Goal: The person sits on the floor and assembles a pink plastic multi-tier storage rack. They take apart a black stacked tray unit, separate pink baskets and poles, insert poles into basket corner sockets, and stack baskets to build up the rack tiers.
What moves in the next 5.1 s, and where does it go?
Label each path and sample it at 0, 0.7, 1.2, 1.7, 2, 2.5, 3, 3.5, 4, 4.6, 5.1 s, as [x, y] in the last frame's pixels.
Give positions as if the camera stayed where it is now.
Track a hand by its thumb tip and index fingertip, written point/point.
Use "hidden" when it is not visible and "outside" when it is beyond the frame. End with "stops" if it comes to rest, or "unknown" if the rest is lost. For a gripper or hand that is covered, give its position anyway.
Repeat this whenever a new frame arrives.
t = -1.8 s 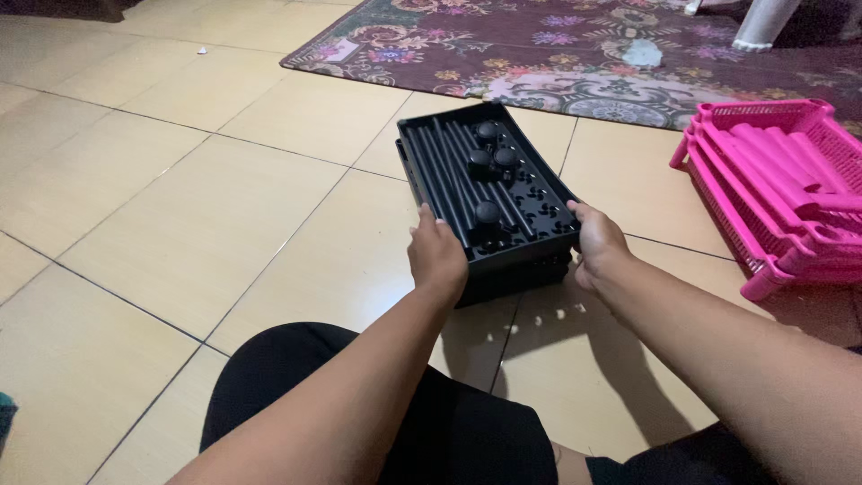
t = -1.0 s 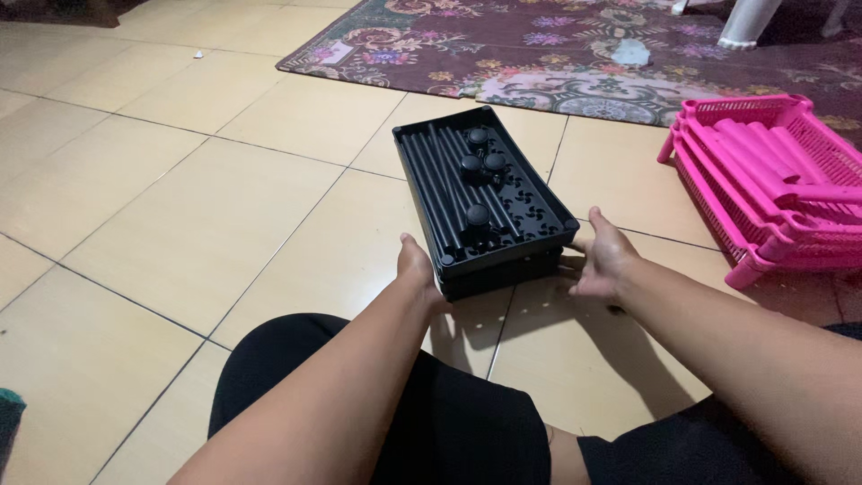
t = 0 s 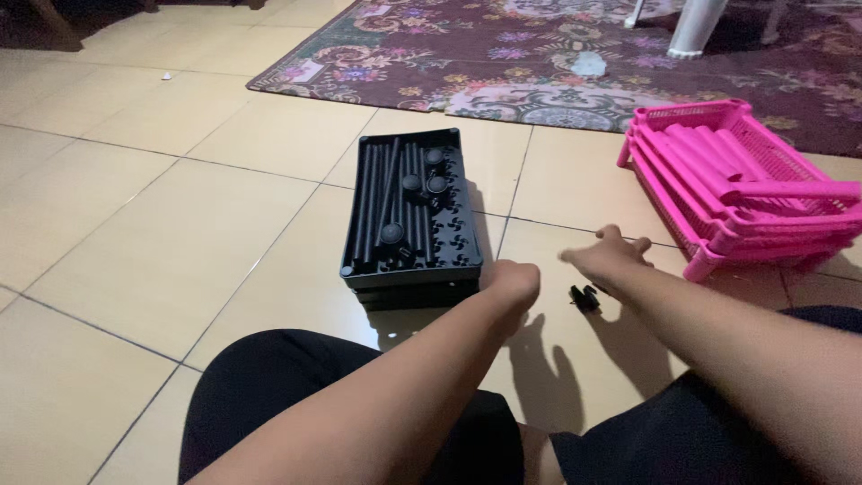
black stacked tray unit: [412, 216] [421, 209] [427, 206] [415, 208] [405, 201] [381, 204] [370, 205] [392, 206] [473, 238] [510, 258] [508, 251]
small black plastic hooks: [585, 298] [560, 278] [448, 239] stops
left hand: [528, 277]/[522, 289] [483, 291]/[484, 305] [478, 290]/[487, 293] [453, 287]/[466, 286] [415, 276]/[430, 277] [357, 259]/[378, 262] [258, 218]/[280, 240] [317, 216]/[349, 238] [412, 235]/[410, 285] [444, 250]/[443, 297] [443, 240]/[446, 262]
right hand: [567, 261]/[609, 239] [550, 267]/[554, 276] [492, 194]/[492, 200] [472, 269]/[469, 267] [452, 272]/[451, 268] [419, 286]/[420, 282] [409, 218]/[428, 253] [438, 213]/[428, 251] [538, 247]/[526, 279] [584, 269]/[556, 289] [583, 262]/[553, 287]

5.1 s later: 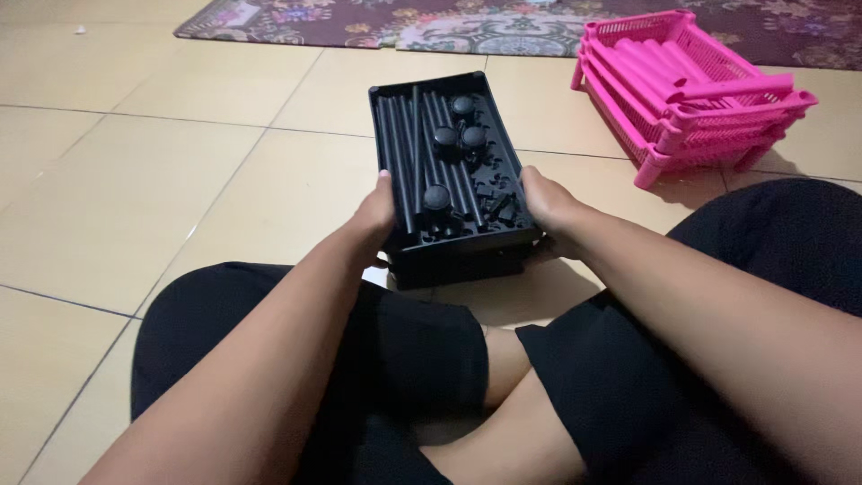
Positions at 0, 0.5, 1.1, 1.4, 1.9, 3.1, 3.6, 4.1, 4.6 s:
black stacked tray unit: [451, 178] [455, 181] [453, 187] [453, 187] [453, 187] [453, 187] [461, 185] [454, 175] [382, 137]
left hand: [387, 172]/[394, 200] [385, 183]/[394, 200] [398, 182]/[375, 178] [408, 191]/[403, 181] [415, 183]/[395, 169] [471, 192]/[472, 172] [575, 246]/[583, 214] [554, 313]/[542, 292] [449, 245]/[447, 236]
right hand: [521, 178]/[496, 210] [520, 173]/[546, 167] [463, 201]/[474, 185] [459, 206]/[487, 202] [445, 196]/[475, 204] [505, 189]/[504, 194] [552, 155]/[528, 178] [579, 154]/[573, 163] [545, 169]/[543, 175]

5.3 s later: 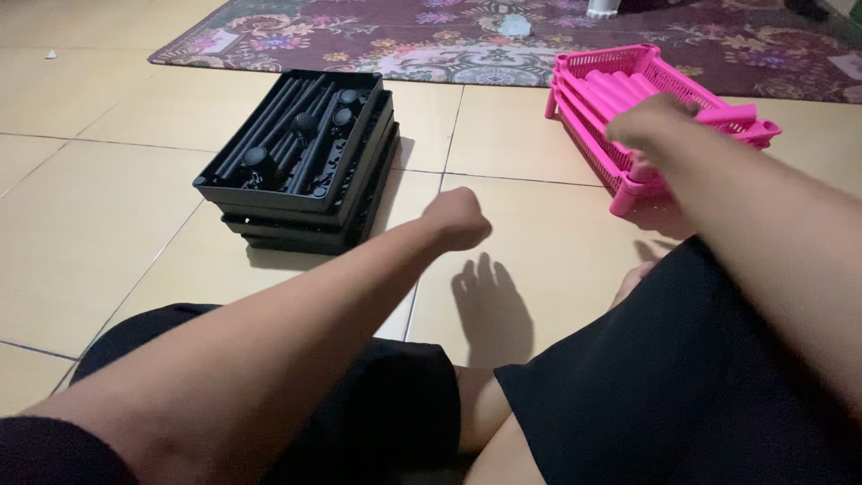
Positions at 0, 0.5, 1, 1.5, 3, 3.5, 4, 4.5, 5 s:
pink basket holding poles: [646, 104] [652, 97] [593, 117] [483, 173] [465, 192] [467, 185] [457, 173] [489, 136] [478, 173]
pink slotted basket: [644, 132] [651, 125] [592, 146] [485, 203] [465, 222] [465, 216] [458, 208] [490, 177] [478, 207]
pink slotted basket: [641, 156] [648, 150] [592, 172] [485, 228] [464, 248] [463, 244] [459, 239] [491, 212] [479, 234]
left hand: [471, 224]/[464, 230] [487, 239]/[480, 246] [491, 209]/[483, 219] [441, 201]/[436, 212] [394, 212]/[406, 218] [402, 204]/[409, 216] [382, 207]/[406, 229] [392, 184]/[385, 173] [396, 244]/[383, 229]
right hand: [616, 140]/[660, 123] [671, 167]/[686, 156] [599, 139]/[615, 134] [455, 233]/[450, 236] [522, 219]/[514, 208] [525, 236]/[520, 232] [526, 242]/[520, 237] [589, 204]/[578, 204] [578, 183]/[555, 158]

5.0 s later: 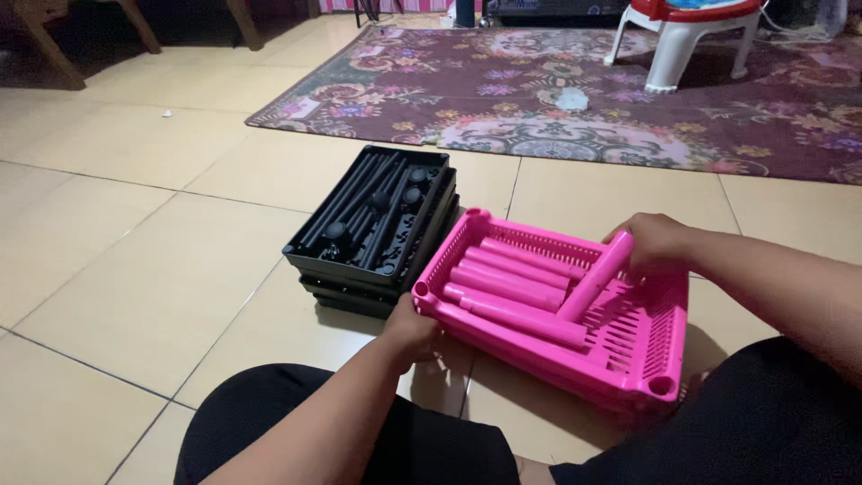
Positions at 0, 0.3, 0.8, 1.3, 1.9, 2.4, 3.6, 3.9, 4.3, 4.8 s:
pink basket holding poles: [555, 299] [553, 307] [565, 312] [565, 300] [564, 297] [582, 297] [584, 280] [585, 289] [575, 288] [559, 286]
pink slotted basket: [550, 325] [548, 333] [562, 335] [563, 323] [562, 319] [579, 319] [581, 303] [582, 309] [574, 309] [556, 305]
pink slotted basket: [545, 345] [549, 363] [558, 386] [566, 384] [564, 373] [574, 373] [577, 359] [582, 364] [570, 359] [570, 359]
left hand: [450, 322]/[437, 304] [447, 342]/[439, 325] [445, 357]/[438, 337] [454, 354]/[442, 328] [454, 352]/[445, 331] [466, 354]/[453, 333] [467, 345]/[461, 329] [469, 356]/[460, 338] [436, 294]/[435, 298] [442, 295]/[427, 293]
right hand: [635, 276]/[610, 248] [555, 264]/[552, 218] [484, 378]/[459, 335] [488, 354]/[473, 334] [472, 370]/[464, 321] [466, 357]/[467, 322] [462, 315]/[476, 296] [466, 329]/[472, 312] [627, 239]/[624, 224] [655, 280]/[658, 276]

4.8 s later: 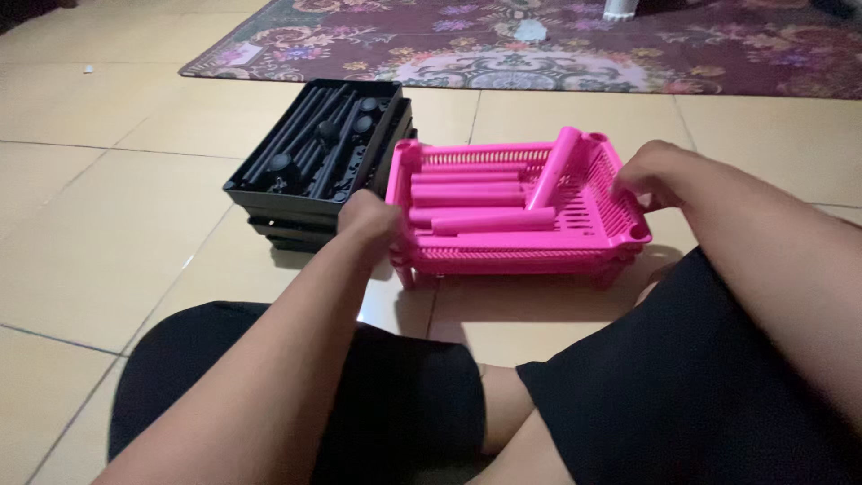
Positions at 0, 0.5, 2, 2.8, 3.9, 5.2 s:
pink basket holding poles: [515, 198] [519, 180] [636, 131] [597, 169] stops
pink slotted basket: [513, 220] [516, 211] [507, 204] [502, 200] [539, 90] [481, 139]
pink slotted basket: [512, 241] [512, 241] [512, 241] [501, 236] [497, 253] [518, 237]
left hand: [396, 215]/[382, 217] [399, 188]/[373, 187] [403, 226]/[383, 224] [388, 218]/[375, 225] [435, 294]/[460, 287] [380, 231]/[382, 237]
right hand: [611, 193]/[614, 189] [621, 183]/[617, 181] [681, 124]/[669, 136] [617, 184]/[616, 193] [589, 122]/[581, 135] [650, 117]/[644, 134]

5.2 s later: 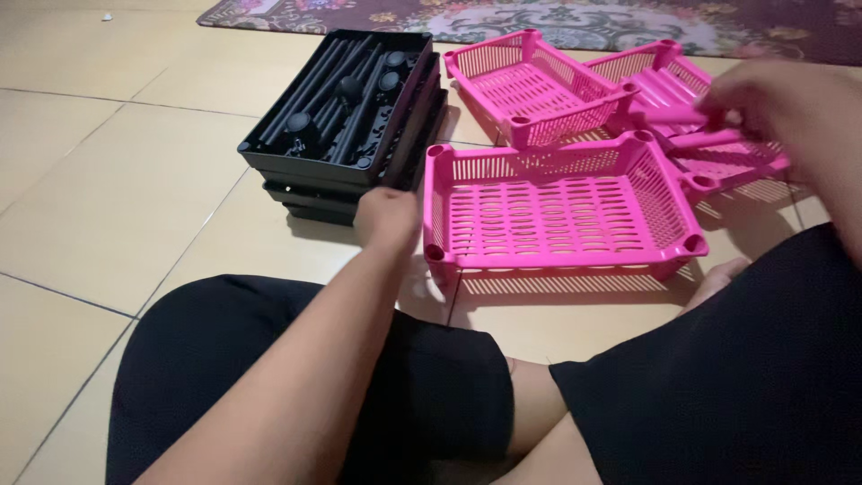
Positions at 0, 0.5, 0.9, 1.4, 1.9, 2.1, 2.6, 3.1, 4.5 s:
pink plastic pole: [673, 117] [507, 106] [463, 193] [452, 190] [468, 181] [468, 205] [441, 183] [430, 191] [424, 195]
left hand: [405, 198]/[406, 204] [423, 212]/[429, 215] [416, 214]/[423, 216] [407, 148]/[421, 167] [420, 186]/[426, 210] [434, 220]/[425, 229] [430, 223]/[434, 225] [427, 214]/[434, 213] [438, 215]/[425, 222]
right hand: [726, 73]/[714, 95] [485, 177]/[479, 181] [438, 251]/[446, 229] [457, 239]/[458, 253] [479, 155]/[490, 170] [468, 172]/[484, 191] [426, 199]/[444, 193] [422, 211]/[445, 201] [410, 217]/[428, 186]

